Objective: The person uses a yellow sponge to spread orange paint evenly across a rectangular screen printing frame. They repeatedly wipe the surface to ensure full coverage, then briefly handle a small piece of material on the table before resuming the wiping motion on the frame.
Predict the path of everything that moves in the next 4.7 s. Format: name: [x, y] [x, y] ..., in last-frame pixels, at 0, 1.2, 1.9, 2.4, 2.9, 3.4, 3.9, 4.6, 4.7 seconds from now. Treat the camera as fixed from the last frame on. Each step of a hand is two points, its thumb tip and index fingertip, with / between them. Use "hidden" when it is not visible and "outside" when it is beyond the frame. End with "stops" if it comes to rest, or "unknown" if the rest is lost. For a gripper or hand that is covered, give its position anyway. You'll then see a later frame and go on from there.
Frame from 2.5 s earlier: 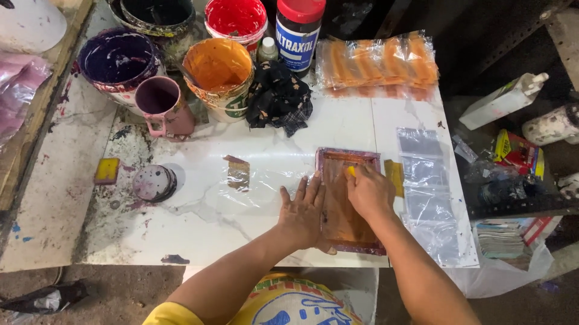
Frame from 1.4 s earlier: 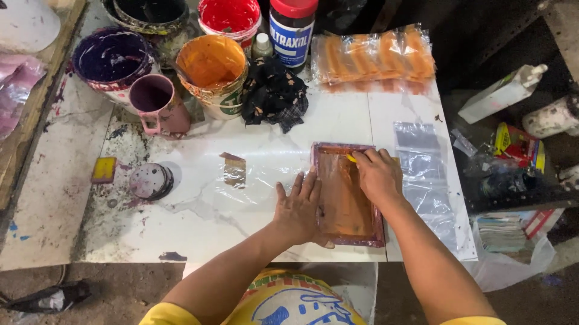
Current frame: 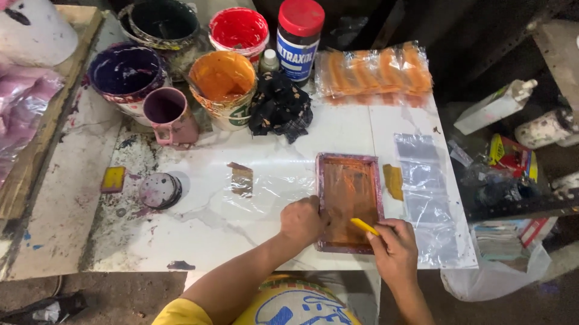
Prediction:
pink-edged screen printing frame: [349, 203] [350, 204] [350, 204] [372, 196] [342, 203] [268, 198] [210, 205] [216, 200] [211, 201]
yellow sponge squeegee: [364, 226] [224, 258] stops
left hand: [324, 210]/[315, 213] [316, 209]/[314, 206] [302, 204]/[288, 176] [304, 204]/[289, 175] [316, 216]/[301, 212] [235, 210]/[224, 209] [173, 216]/[162, 218] [185, 212]/[175, 213] [177, 213]/[170, 215]
right hand: [372, 233]/[372, 227] [400, 241]/[392, 228] [375, 232]/[383, 218] [392, 230]/[400, 218] [374, 231]/[379, 217] [314, 227]/[318, 210] [356, 220]/[358, 210] [301, 214]/[304, 195] [347, 197]/[354, 186]

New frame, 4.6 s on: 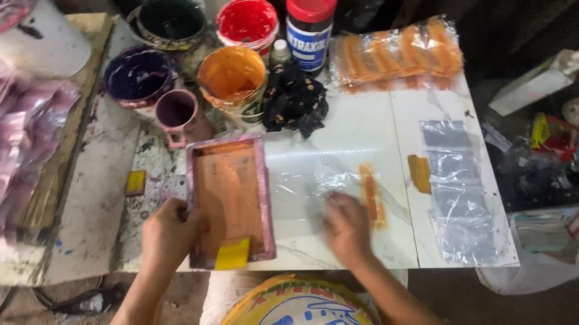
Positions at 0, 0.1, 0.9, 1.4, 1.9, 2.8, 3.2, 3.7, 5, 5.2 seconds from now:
pink-edged screen printing frame: [231, 202] [226, 202] [242, 211] [244, 213] [244, 215] [245, 215] [246, 214] [248, 213] [226, 212] [232, 212]
clear plastic strip: [312, 188] [312, 188] [315, 188] [313, 190] [315, 192] [315, 192] [317, 190] [320, 189] [330, 189] [333, 190]
left hand: [201, 215]/[191, 217] [193, 217]/[187, 219] [209, 223]/[203, 223] [210, 224]/[205, 226] [212, 227]/[204, 231] [212, 226]/[205, 228] [213, 227]/[207, 228] [214, 227]/[210, 226] [196, 233]/[190, 235] [200, 235]/[197, 233]
right hand: [317, 213]/[319, 193] [365, 192]/[372, 180] [380, 190]/[381, 184] [382, 188]/[380, 190] [386, 178]/[384, 172] [384, 181]/[381, 184] [388, 176]/[386, 180] [385, 176]/[383, 169] [398, 183]/[402, 165] [400, 183]/[404, 165]

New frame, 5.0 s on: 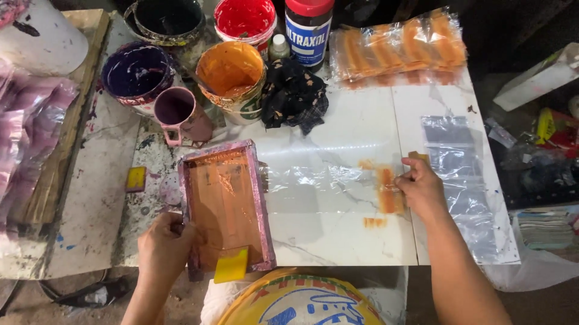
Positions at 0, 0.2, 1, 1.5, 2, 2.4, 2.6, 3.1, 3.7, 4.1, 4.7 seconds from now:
pink-edged screen printing frame: [225, 208] [231, 208] [222, 209] [225, 210] [227, 211] [229, 210] [229, 210] [254, 210] [347, 190] [352, 188] [356, 189]
clear plastic strip: [327, 187] [331, 187] [333, 187] [335, 187] [336, 188] [337, 188] [336, 189] [312, 177] stops
left hand: [195, 229]/[189, 230] [199, 230]/[196, 228] [188, 230]/[184, 231] [193, 231]/[186, 231] [192, 231]/[187, 231] [193, 232]/[188, 232] [193, 231]/[188, 230] [219, 225]/[213, 224] [311, 196]/[308, 195] [318, 197]/[313, 195] [322, 198]/[316, 195]
right hand: [398, 180]/[402, 162] [400, 180]/[405, 162] [408, 180]/[413, 163] [409, 179]/[413, 162] [414, 178]/[418, 161] [412, 186]/[419, 166] [414, 186]/[419, 168] [383, 190]/[387, 174] [400, 221]/[398, 208] [396, 229]/[391, 218] [397, 227]/[394, 218]

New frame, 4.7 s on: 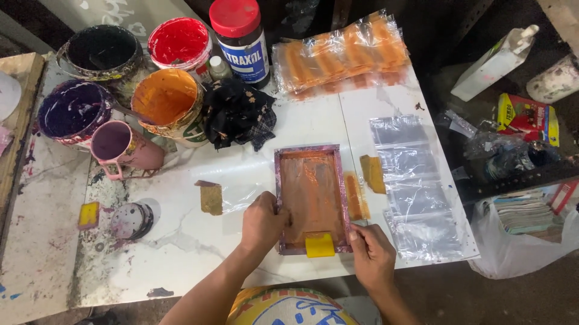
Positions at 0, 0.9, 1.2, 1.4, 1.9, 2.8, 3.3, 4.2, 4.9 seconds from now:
yellow sponge squeegee: [319, 245] [319, 245] [319, 245] [319, 245] [319, 245] [330, 238] [332, 222] [325, 154] [334, 221]
left hand: [280, 212]/[275, 210] [283, 214]/[279, 214] [285, 214]/[280, 212] [285, 213]/[281, 213] [287, 211]/[281, 210] [298, 228]/[290, 204] [304, 245]/[289, 197] [304, 256]/[288, 200] [304, 256]/[286, 202]
right hand: [354, 234]/[352, 225] [358, 232]/[356, 224] [357, 232]/[355, 224] [357, 233]/[355, 225] [355, 230]/[355, 226] [328, 254]/[326, 244] [329, 230]/[329, 230] [321, 162]/[325, 161] [331, 230]/[333, 231]

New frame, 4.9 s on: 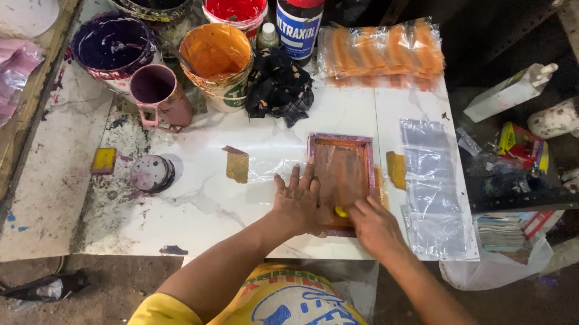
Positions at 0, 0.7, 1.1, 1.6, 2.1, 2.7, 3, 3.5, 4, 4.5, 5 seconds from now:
yellow sponge squeegee: [341, 211] [349, 154] [332, 171] [353, 178] [346, 154] [344, 159] [349, 147] [348, 178] [342, 213] [348, 163] [343, 154]
right hand: [351, 216]/[351, 218] [355, 161]/[357, 157] [337, 171]/[337, 175] [353, 191]/[354, 189] [346, 162]/[351, 155] [345, 165]/[349, 161] [356, 148]/[355, 153] [355, 183]/[355, 185] [347, 221]/[346, 218] [354, 171]/[353, 163] [351, 160]/[350, 161]

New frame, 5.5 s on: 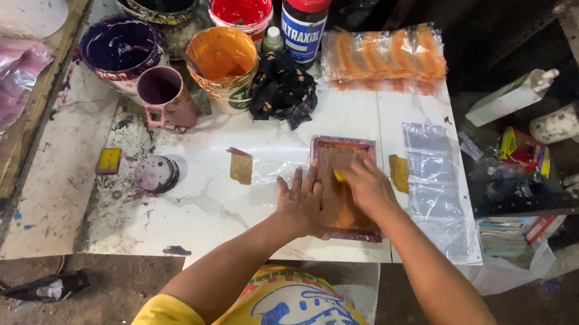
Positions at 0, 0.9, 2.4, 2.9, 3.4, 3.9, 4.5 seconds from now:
yellow sponge squeegee: [339, 175] [343, 168] [341, 223] [348, 175] [342, 163] [330, 150] [345, 231]
left hand: [328, 238]/[317, 185] [328, 239]/[318, 185] [329, 239]/[319, 180] [327, 240]/[318, 185] [333, 240]/[317, 185] [331, 238]/[320, 171] [328, 238]/[321, 174]
right hand: [348, 178]/[343, 178] [347, 175]/[347, 169] [356, 232]/[345, 221] [353, 182]/[352, 176] [348, 166]/[347, 165] [335, 153]/[334, 153] [352, 231]/[355, 235]

